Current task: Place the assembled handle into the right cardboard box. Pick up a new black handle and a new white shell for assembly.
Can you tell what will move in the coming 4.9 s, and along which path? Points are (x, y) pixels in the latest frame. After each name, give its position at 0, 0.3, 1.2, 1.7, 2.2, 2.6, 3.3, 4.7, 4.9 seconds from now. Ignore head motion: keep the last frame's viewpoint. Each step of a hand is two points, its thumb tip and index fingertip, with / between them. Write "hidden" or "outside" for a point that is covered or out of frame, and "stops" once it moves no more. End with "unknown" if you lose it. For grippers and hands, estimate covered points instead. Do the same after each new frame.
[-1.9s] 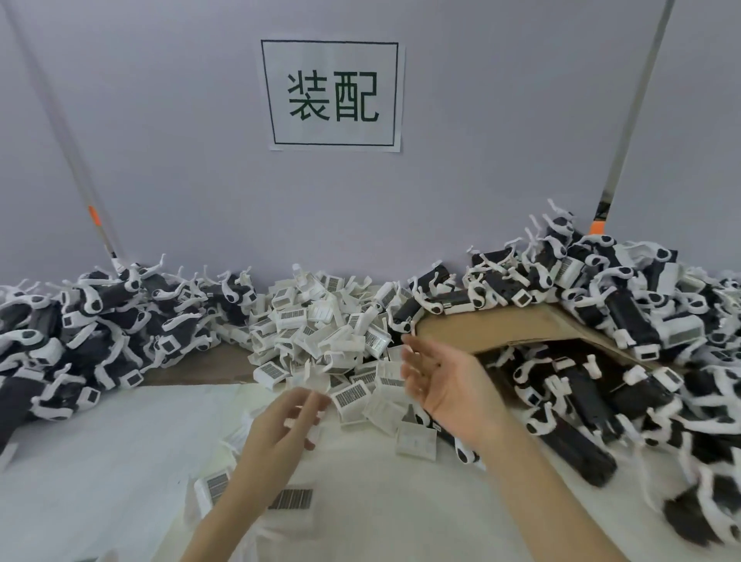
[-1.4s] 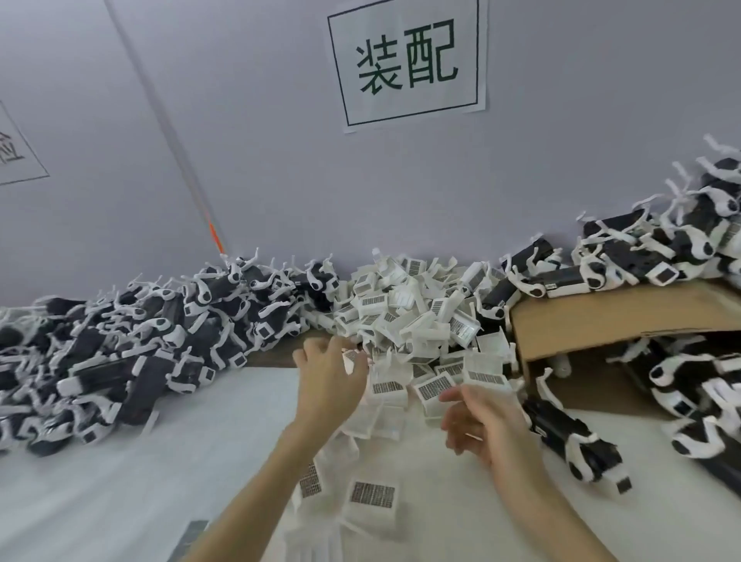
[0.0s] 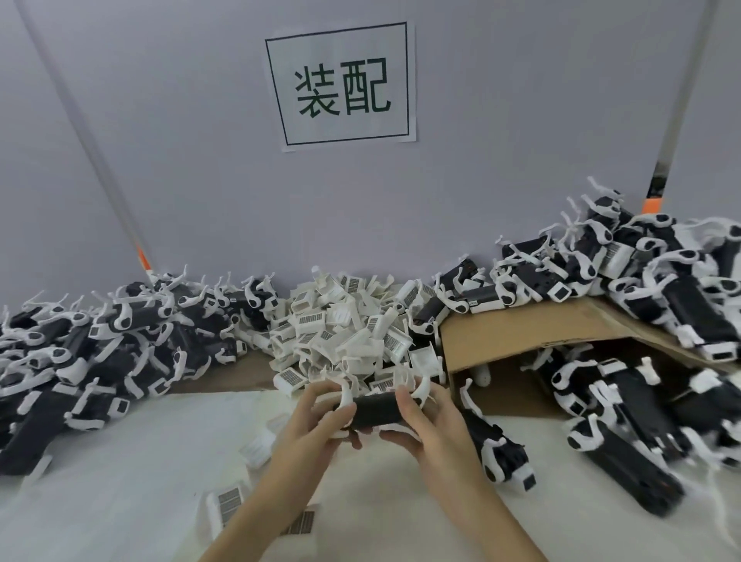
black handle with white legs: (377, 409) (372, 412) (407, 427) (364, 396) (377, 397) (369, 388) (366, 399) (365, 395) (342, 412)
left hand: (360, 406)/(349, 398) (344, 390)/(345, 387) (358, 411)/(354, 369) (325, 378)/(333, 370) (349, 397)/(362, 385) (342, 394)/(344, 364) (363, 408)/(364, 398) (341, 401)/(348, 376) (299, 364)/(328, 378)
right hand: (397, 389)/(395, 384) (397, 393)/(389, 389) (397, 399)/(411, 370) (380, 414)/(392, 385) (408, 388)/(406, 378) (401, 388)/(394, 381) (417, 382)/(388, 384) (391, 398)/(378, 389) (360, 444)/(370, 390)

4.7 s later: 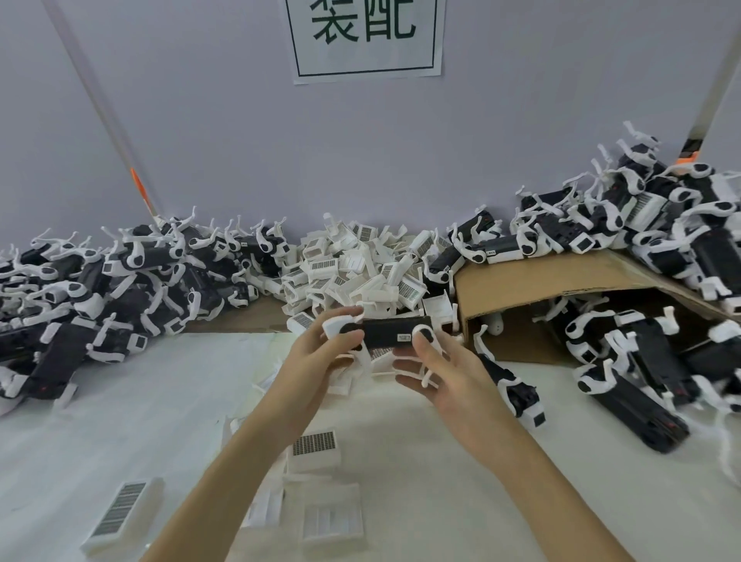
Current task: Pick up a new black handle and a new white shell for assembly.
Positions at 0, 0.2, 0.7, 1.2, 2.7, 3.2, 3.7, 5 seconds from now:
black handle with white legs: (386, 333) (363, 347) (330, 359) (357, 350) (365, 393) (354, 389) (380, 379) (376, 380)
white shell with barcode pattern: hidden hidden hidden hidden (392, 353) (368, 365) (427, 348) (380, 361)
left hand: (362, 337)/(367, 315) (321, 299)/(348, 316) (252, 295)/(318, 320) (291, 297)/(325, 306) (324, 311)/(353, 344) (303, 314)/(330, 331) (336, 317)/(342, 319) (341, 320)/(348, 326)
right hand: (413, 335)/(398, 328) (381, 377)/(390, 329) (345, 399)/(370, 339) (375, 368)/(381, 335) (413, 342)/(397, 338) (371, 378)/(380, 358) (419, 331)/(419, 359) (370, 383)/(374, 346)

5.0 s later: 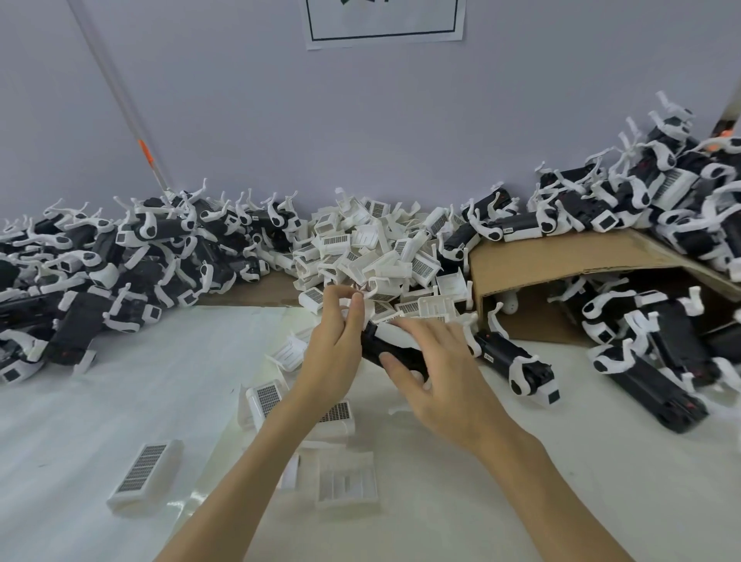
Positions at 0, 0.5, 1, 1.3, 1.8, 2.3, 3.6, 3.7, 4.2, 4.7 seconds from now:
black handle with white legs: (391, 353) (396, 347) (392, 346) (393, 346) (390, 343) (379, 347) (385, 338) (384, 338) (404, 345) (386, 324)
white shell with barcode pattern: (396, 335) (400, 335) (396, 333) (397, 334) (397, 332) (383, 331) (392, 342) (392, 338) (405, 332) (395, 314)
left hand: (357, 293)/(363, 300) (388, 307)/(385, 303) (391, 348)/(382, 326) (391, 354)/(386, 326) (394, 347)/(381, 320) (375, 325)/(366, 312) (389, 311)/(393, 302) (387, 309)/(392, 302) (382, 317)/(383, 310) (378, 302)/(360, 292)
right hand: (386, 356)/(389, 320) (394, 363)/(395, 317) (393, 363)/(408, 326) (392, 360)/(408, 327) (391, 358)/(397, 324) (409, 327)/(377, 347) (393, 331)/(382, 336) (388, 340)/(380, 336) (413, 322)/(388, 350) (406, 330)/(394, 317)

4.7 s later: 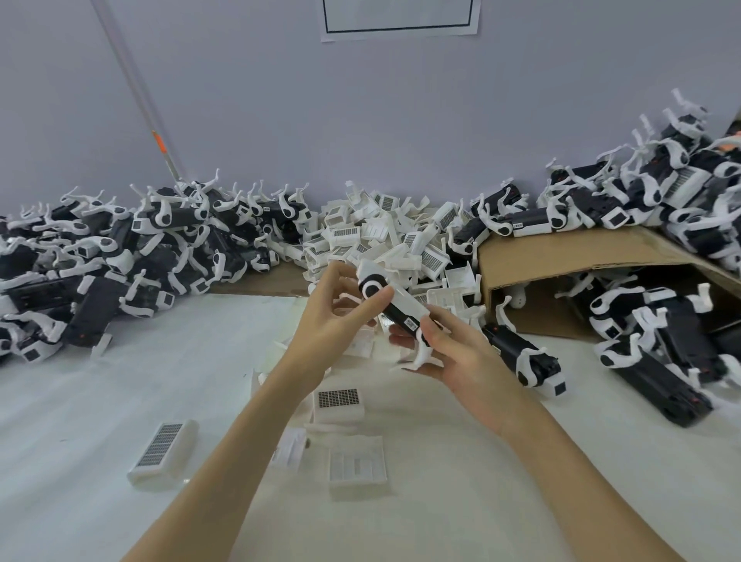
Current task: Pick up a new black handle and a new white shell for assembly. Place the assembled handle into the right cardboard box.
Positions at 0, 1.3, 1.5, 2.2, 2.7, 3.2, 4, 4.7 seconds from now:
black handle with white legs: (397, 313) (409, 312) (545, 163) hidden hidden hidden hidden hidden
black handle with white legs: hidden hidden hidden hidden hidden (259, 287) (400, 325) (394, 314)
left hand: (391, 290)/(371, 282) (340, 267)/(369, 274) (321, 263)/(352, 278) (347, 303)/(347, 312) (260, 275)/(247, 252) (273, 294)/(272, 292) (384, 342)/(384, 346) (364, 300)/(355, 295)
right hand: (417, 318)/(404, 307) (427, 297)/(419, 343) (589, 152)/(513, 191) (425, 309)/(401, 315) (423, 308)/(397, 315) (419, 312)/(394, 318) (431, 297)/(418, 302) (431, 296)/(423, 286)

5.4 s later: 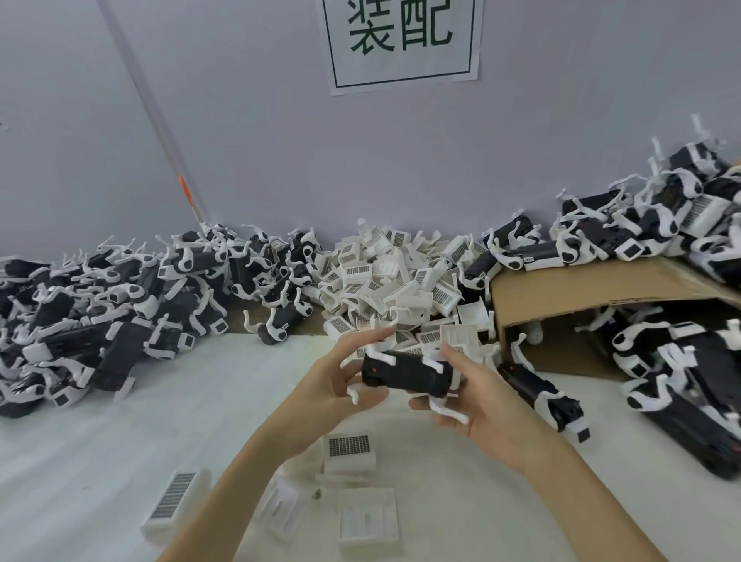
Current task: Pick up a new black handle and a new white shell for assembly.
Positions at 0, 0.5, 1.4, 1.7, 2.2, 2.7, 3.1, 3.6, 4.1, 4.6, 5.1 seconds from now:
black handle with white legs: (406, 372) (403, 359) (397, 334) (423, 366) (383, 357) (400, 376) (416, 365) (374, 374) (324, 379) (380, 378) (344, 382)
left hand: (386, 394)/(387, 330) (379, 346)/(394, 353) (375, 356)/(373, 339) (384, 349)/(400, 354) (371, 344)/(369, 326) (389, 369)/(399, 347) (359, 324)/(378, 326) (358, 333)/(354, 337) (243, 312)/(314, 348) (352, 332)/(350, 370) (294, 317)/(319, 358)
right hand: (436, 344)/(411, 363) (417, 350)/(424, 330) (406, 380)/(400, 345) (396, 379)/(407, 354) (399, 376)/(393, 335) (394, 402)/(395, 373) (414, 382)/(418, 341) (383, 412)/(394, 350) (340, 420)/(365, 351) (410, 355)/(405, 391) (354, 410)/(364, 356)

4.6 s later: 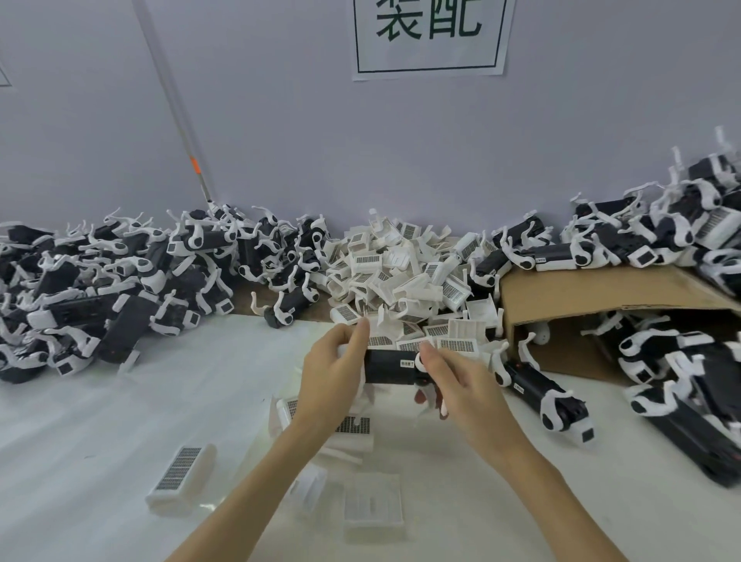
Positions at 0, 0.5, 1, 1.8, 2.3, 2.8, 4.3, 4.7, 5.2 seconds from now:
black handle with white legs: (391, 366) (357, 367) (366, 353) (397, 395) (398, 396) (388, 394) (401, 360) (401, 356) (397, 349)
white shell with barcode pattern: hidden hidden hidden (426, 343) (429, 351) (401, 381) (402, 348) (404, 346) (402, 359)
left hand: (364, 319)/(361, 356) (308, 300)/(332, 342) (321, 293)/(348, 334) (348, 316)/(385, 340) (346, 315)/(387, 335) (358, 320)/(388, 322) (401, 361)/(394, 340) (402, 361)/(396, 335) (395, 351)/(381, 315)
right hand: (426, 345)/(416, 380) (368, 395)/(378, 343) (397, 363)/(396, 322) (420, 352)/(430, 327) (404, 364)/(423, 323) (380, 381)/(392, 375) (404, 375)/(418, 342) (419, 354)/(417, 339) (404, 373)/(413, 335)

